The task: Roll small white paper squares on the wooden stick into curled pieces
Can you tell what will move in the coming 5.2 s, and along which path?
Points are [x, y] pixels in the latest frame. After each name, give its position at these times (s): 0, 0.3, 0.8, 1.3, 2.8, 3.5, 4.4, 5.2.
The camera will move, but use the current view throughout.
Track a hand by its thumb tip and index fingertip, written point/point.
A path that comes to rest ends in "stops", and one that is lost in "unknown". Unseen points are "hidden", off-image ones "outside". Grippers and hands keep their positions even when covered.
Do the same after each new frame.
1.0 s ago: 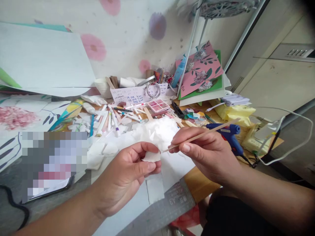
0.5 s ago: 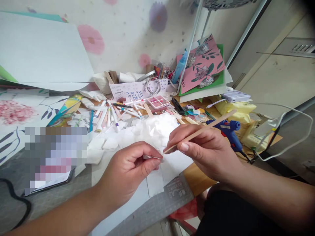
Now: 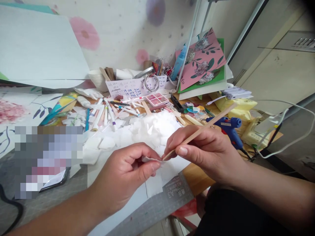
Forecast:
flat wooden stick: [199, 132] [199, 133] [199, 132] [202, 133] [207, 116] [176, 137] [178, 129] [181, 124]
small white paper square: [153, 161] [153, 161] [155, 161] [153, 160] [151, 139] hidden hidden hidden
small white paper square: [151, 174] [151, 174] [151, 174] [151, 174] [151, 174] [152, 156] [162, 153] [142, 138]
left hand: [158, 162]/[157, 169] [159, 165]/[158, 171] [161, 163]/[158, 169] [159, 162]/[158, 163] [143, 143]/[142, 152] [144, 156]/[147, 166] [155, 154]/[152, 153] [144, 138]/[145, 141]
right hand: [172, 153]/[170, 154] [173, 154]/[171, 157] [174, 152]/[173, 157] [173, 154]/[172, 159] [188, 126]/[186, 130] [164, 153]/[163, 152] [163, 142]/[164, 145] [164, 132]/[162, 134]

